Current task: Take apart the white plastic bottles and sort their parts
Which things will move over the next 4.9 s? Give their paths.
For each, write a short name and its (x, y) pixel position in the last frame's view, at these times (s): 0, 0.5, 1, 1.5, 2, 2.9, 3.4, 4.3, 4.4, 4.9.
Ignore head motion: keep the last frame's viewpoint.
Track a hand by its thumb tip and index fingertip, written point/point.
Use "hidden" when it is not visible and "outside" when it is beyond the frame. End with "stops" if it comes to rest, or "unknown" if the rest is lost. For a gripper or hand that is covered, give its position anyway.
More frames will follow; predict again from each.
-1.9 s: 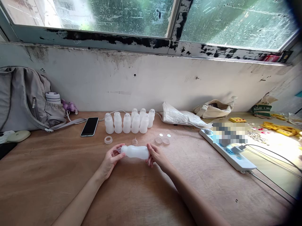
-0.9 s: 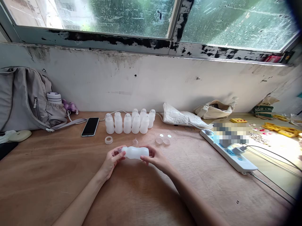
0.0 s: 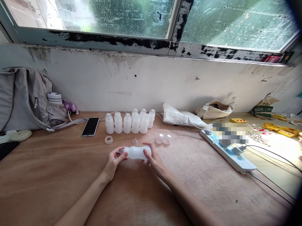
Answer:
white plastic baby bottle with teat: (137, 153) (138, 155) (138, 155) (127, 151) (124, 155) (125, 153) (127, 155) (130, 160) (130, 158) (129, 110)
clear plastic bottle cap: (159, 139) (159, 139) (159, 139) (159, 139) (155, 143) (141, 148) (138, 153) (141, 156) (141, 154) (144, 108)
left hand: (128, 154)/(129, 148) (129, 155)/(131, 150) (130, 155)/(130, 150) (126, 152)/(126, 145) (129, 155)/(128, 150) (127, 158)/(126, 146) (129, 161)/(128, 148) (131, 163)/(130, 152) (130, 162)/(129, 151) (108, 143)/(109, 136)

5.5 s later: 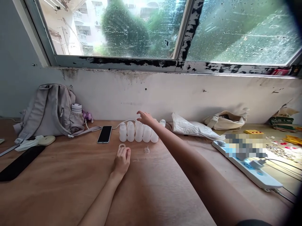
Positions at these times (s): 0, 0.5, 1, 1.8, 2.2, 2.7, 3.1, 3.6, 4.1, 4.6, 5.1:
white plastic screw ring: (122, 147) (122, 147) (129, 152) (142, 159) (146, 163) (149, 165) (148, 169) (147, 165) (148, 166) (147, 168) (147, 171)
clear silicone teat: (147, 150) (147, 150) (147, 150) (153, 157) (150, 163) (150, 164) (148, 168) (147, 164) (147, 166) (147, 168) (147, 170)
left hand: (129, 151)/(131, 150) (128, 152)/(126, 146) (131, 155)/(130, 155) (143, 162)/(143, 153) (148, 168)/(147, 158) (148, 167)/(148, 160) (149, 167)/(148, 166) (146, 164)/(145, 163) (147, 165)/(147, 165) (147, 165)/(145, 166) (146, 168)/(144, 169)
right hand: (138, 119)/(137, 115) (139, 120)/(137, 119) (150, 132)/(147, 132) (153, 158)/(151, 153) (154, 168)/(149, 158) (151, 163)/(149, 162) (151, 166)/(147, 164) (149, 165)/(147, 162) (149, 164)/(147, 161) (148, 164)/(146, 164) (147, 167)/(147, 167)

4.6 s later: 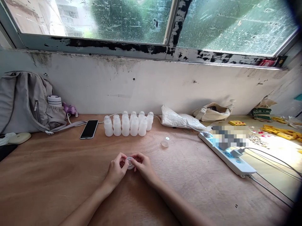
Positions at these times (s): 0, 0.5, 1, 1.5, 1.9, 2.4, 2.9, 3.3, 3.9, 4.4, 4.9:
right hand: (131, 159)/(130, 158) (130, 161)/(130, 161) (131, 160)/(128, 157) (129, 160)/(128, 157) (130, 160)/(130, 162) (129, 161)/(129, 162) (131, 159)/(130, 160) (130, 161)/(129, 162) (131, 161)/(129, 159) (133, 162)/(128, 160) (133, 165)/(131, 162)

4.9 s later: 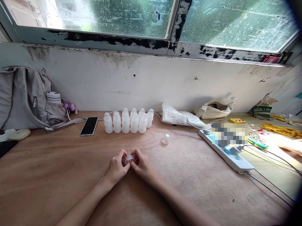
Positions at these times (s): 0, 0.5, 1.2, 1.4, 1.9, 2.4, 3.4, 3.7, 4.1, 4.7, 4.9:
white plastic screw ring: (129, 158) (127, 158) (126, 155) (127, 156) (138, 145) (138, 146) (139, 145) (141, 143) (142, 143) (142, 145) (141, 147)
clear silicone teat: (129, 157) (128, 156) (130, 156) (131, 156) (142, 146) (141, 147) (142, 146) (145, 145) stops
white plastic baby bottle body: hidden hidden hidden hidden hidden (117, 110) (122, 123) (129, 149) (131, 147) (130, 149) (130, 150)
left hand: (129, 161)/(128, 159) (125, 158)/(127, 157) (125, 160)/(129, 149) (130, 158)/(130, 151) (119, 114)/(119, 112) (121, 112)/(117, 111) (123, 112)/(123, 106) (132, 144)/(128, 134) (136, 154)/(132, 145) (131, 155)/(130, 145) (131, 156)/(130, 145)
right hand: (133, 161)/(131, 158) (129, 161)/(131, 148) (133, 155)/(134, 155) (133, 154)/(134, 155) (143, 142)/(144, 145) (142, 142)/(144, 145) (144, 142)/(144, 144) (147, 141)/(147, 143) stops

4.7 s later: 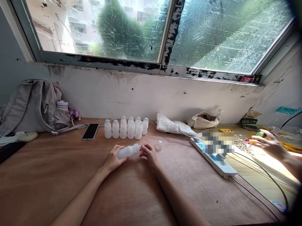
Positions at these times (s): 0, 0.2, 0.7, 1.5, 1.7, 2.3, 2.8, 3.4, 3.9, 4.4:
white plastic screw ring: (136, 148) (136, 149) (136, 152) (135, 149) (137, 150) (143, 151) (141, 151) (135, 146) (136, 149) (139, 155)
clear silicone teat: (140, 148) (139, 149) (139, 151) (138, 148) (140, 149) (146, 149) (144, 150) (138, 144) (140, 147) hidden
white plastic baby bottle body: (126, 152) (126, 153) (126, 155) (126, 153) (128, 154) (136, 160) (133, 156) (128, 152) (128, 154) (130, 158)
clear plastic bottle cap: (158, 146) (158, 146) (158, 146) (158, 146) (158, 146) (158, 146) (158, 146) (156, 141) (142, 148) (142, 155)
left hand: (127, 157)/(127, 148) (127, 157)/(127, 148) (128, 160)/(128, 150) (128, 158)/(127, 150) (128, 158)/(128, 149) (139, 167)/(140, 162) (132, 161)/(133, 151) (128, 157)/(126, 148) (128, 158)/(130, 148) (130, 162)/(131, 153)
right hand: (142, 145)/(143, 147) (142, 146)/(142, 148) (140, 146)/(144, 154) (140, 146)/(140, 149) (141, 146)/(142, 151) (138, 151)/(137, 151) (138, 149)/(138, 147) (156, 141)/(157, 139) (145, 144)/(146, 144) (142, 148)/(143, 153)

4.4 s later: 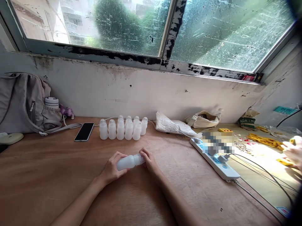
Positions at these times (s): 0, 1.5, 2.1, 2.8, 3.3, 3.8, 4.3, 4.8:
white plastic screw ring: (137, 159) (140, 159) (129, 154) (114, 103) hidden hidden hidden hidden
white plastic baby bottle body: (127, 163) (132, 164) (128, 161) (115, 114) (112, 117) (112, 119) stops
clear plastic bottle cap: (141, 158) (143, 157) (129, 150) (114, 99) (111, 111) (112, 114) stops
left hand: (127, 168)/(129, 157) (132, 170)/(133, 157) (133, 171)/(127, 156) (118, 102)/(116, 99) (113, 110)/(112, 109) (116, 117)/(115, 116) (117, 116)/(114, 113) (105, 152)/(108, 151)
right hand: (141, 151)/(141, 157) (143, 151)/(140, 152) (138, 153)/(132, 153) (137, 152)/(134, 151) (137, 152)/(134, 151) (136, 153)/(134, 151) stops

